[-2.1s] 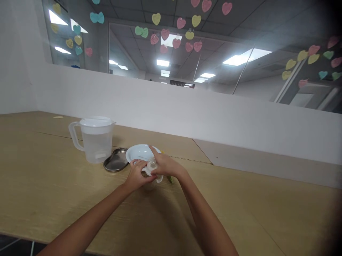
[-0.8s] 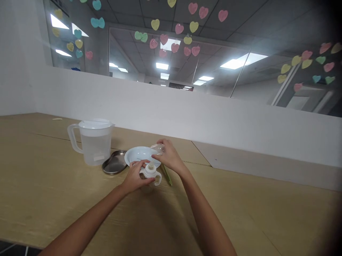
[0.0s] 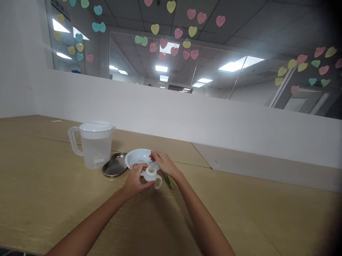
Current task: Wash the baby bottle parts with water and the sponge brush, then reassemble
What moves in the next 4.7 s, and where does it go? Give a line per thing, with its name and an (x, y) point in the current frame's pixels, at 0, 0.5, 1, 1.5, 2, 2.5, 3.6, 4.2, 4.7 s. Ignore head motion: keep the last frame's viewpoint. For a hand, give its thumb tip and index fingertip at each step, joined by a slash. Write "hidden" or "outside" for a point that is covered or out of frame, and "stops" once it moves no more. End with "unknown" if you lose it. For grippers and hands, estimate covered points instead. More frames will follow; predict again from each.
white screw ring: (151, 172) (149, 173) (150, 172) (152, 149) (159, 151) (162, 150) (140, 166) (141, 167) (135, 164)
clear silicone nipple: (152, 169) (151, 168) (150, 168) (156, 148) (162, 150) (165, 148) (144, 163) (145, 162) (153, 160)
bottle straw with white weight: hidden hidden hidden (145, 166) (135, 161) (137, 162) hidden hidden hidden
left hand: (153, 181)/(149, 169) (151, 182)/(149, 164) (152, 182)/(149, 164) (147, 169)/(149, 163) (136, 160)/(137, 158) (136, 163)/(136, 159) (144, 169)/(142, 154) (144, 169)/(144, 158) (140, 164)/(137, 160)
right hand: (152, 153)/(148, 159) (149, 176)/(144, 166) (152, 163)/(150, 165) (164, 146)/(158, 146) (169, 147)/(164, 146) (169, 147)/(166, 146) (147, 167)/(141, 163) (146, 161)/(143, 160) (151, 161)/(151, 160)

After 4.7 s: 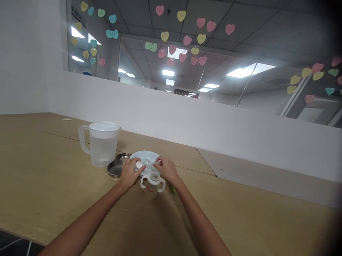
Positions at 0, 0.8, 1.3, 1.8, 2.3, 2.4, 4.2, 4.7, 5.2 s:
clear baby bottle with white handles: (153, 186) (153, 186) (153, 186) (153, 185) (138, 160) (130, 155) (151, 186) stops
clear silicone nipple: (157, 164) (158, 162) hidden hidden hidden (153, 170) hidden hidden hidden
yellow sponge brush with green handle: (173, 188) (173, 188) (173, 188) (173, 171) (177, 135) (159, 142) (179, 172) stops
translucent lidded pitcher: (104, 144) (104, 144) (104, 144) (104, 144) (104, 144) (104, 144) (105, 139) (125, 137) (128, 140)
left hand: (144, 166)/(142, 162) (144, 167)/(144, 170) (149, 174)/(151, 169) (159, 188)/(156, 165) (144, 161)/(135, 151) (139, 155)/(129, 146) (92, 126)/(88, 133) (122, 121)/(118, 120) (130, 125)/(128, 123)
right hand: (155, 164)/(155, 163) (162, 163)/(156, 160) (172, 172)/(174, 175) (178, 179)/(177, 180) (190, 144)/(186, 150) (180, 147)/(176, 154) (175, 173)/(179, 175) (153, 190)/(156, 179) (162, 182)/(165, 169)

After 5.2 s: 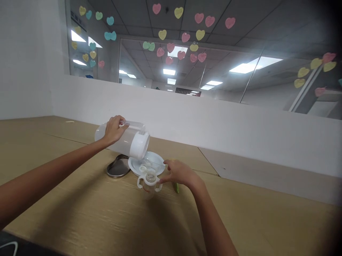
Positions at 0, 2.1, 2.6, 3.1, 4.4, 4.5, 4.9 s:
bottle straw with white weight: hidden hidden hidden (150, 160) (161, 148) stops
yellow sponge brush with green handle: (177, 185) hidden (181, 172) (185, 166) (169, 161) stops
translucent lidded pitcher: (126, 141) hidden hidden (103, 145) stops

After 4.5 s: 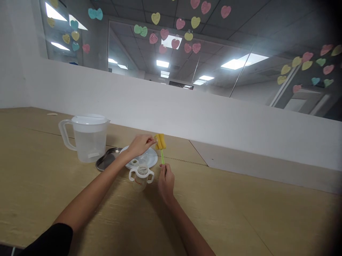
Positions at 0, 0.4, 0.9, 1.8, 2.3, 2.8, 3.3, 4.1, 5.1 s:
clear bottle cap: (140, 157) (140, 157) (140, 157) (140, 157) (143, 147) (146, 135) (156, 145) hidden (115, 152)
bottle straw with white weight: (154, 141) (154, 139) (153, 136) hidden hidden hidden hidden hidden (108, 166)
yellow sponge brush with green handle: (162, 153) (164, 152) (157, 155) (156, 158) (159, 156) (161, 154) (162, 156) (157, 156) (158, 155)
left hand: (156, 140)/(154, 144) (154, 139)/(153, 145) (153, 138)/(150, 137) (123, 148)/(121, 146) (145, 148)/(144, 148) (147, 135)/(147, 130) (157, 148)/(155, 140) (118, 146)/(121, 141) (139, 166)/(142, 164)

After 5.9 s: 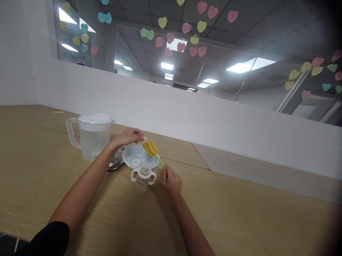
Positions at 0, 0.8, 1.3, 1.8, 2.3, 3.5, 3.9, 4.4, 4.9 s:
clear baby bottle with white handles: (143, 178) (143, 178) (143, 178) (143, 178) (143, 178) (143, 178) (143, 178) (139, 168) (118, 155)
white screw ring: (136, 163) (136, 163) (140, 152) (144, 141) (154, 146) (117, 154) (116, 156) stops
clear silicone nipple: (144, 139) (126, 152) (117, 159) hidden hidden hidden hidden hidden hidden
yellow sponge brush with green handle: (159, 158) (159, 158) (159, 157) (160, 157) (162, 159) (159, 158) (160, 157) (166, 156) (148, 165)
left hand: (145, 139)/(144, 138) (118, 157)/(120, 153) (138, 164)/(139, 159) (145, 139)/(144, 142) (157, 144)/(157, 145) (118, 157)/(119, 149) (132, 161)/(134, 153) (139, 169)/(133, 152) (128, 158)/(128, 147)
right hand: (165, 169)/(163, 167) (166, 169)/(164, 167) (166, 168)/(164, 167) (167, 168)/(164, 168) (168, 172)/(166, 168) (165, 169)/(163, 168) (166, 169)/(164, 168) (170, 168)/(167, 166) (157, 174)/(154, 170)

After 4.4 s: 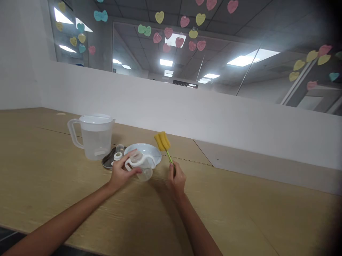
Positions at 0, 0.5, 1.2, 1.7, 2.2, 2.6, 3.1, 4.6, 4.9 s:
clear baby bottle with white handles: (141, 166) (121, 154) (136, 162) (127, 153) (116, 148) (138, 168) (147, 179) stops
yellow sponge brush with green handle: (168, 154) (150, 162) (146, 167) (149, 163) (171, 154) (167, 167) (165, 163) hidden hidden
thin wire straw brush: (153, 156) (153, 156) (153, 156) (153, 156) (153, 156) (153, 156) (153, 156) (127, 147) (124, 148)
left hand: (141, 167)/(135, 151) (130, 156)/(130, 145) (136, 166)/(146, 163) (130, 156)/(139, 150) (121, 150)/(126, 141) (141, 169)/(132, 147) (148, 183)/(147, 161) (117, 161)/(121, 156) (119, 160)/(123, 159)
right hand: (172, 165)/(169, 163) (159, 171)/(157, 168) (155, 173)/(155, 175) (160, 169)/(160, 170) (176, 164)/(175, 166) (171, 172)/(171, 175) (168, 166)/(169, 166) (142, 147)/(139, 149) (141, 145)/(138, 147)

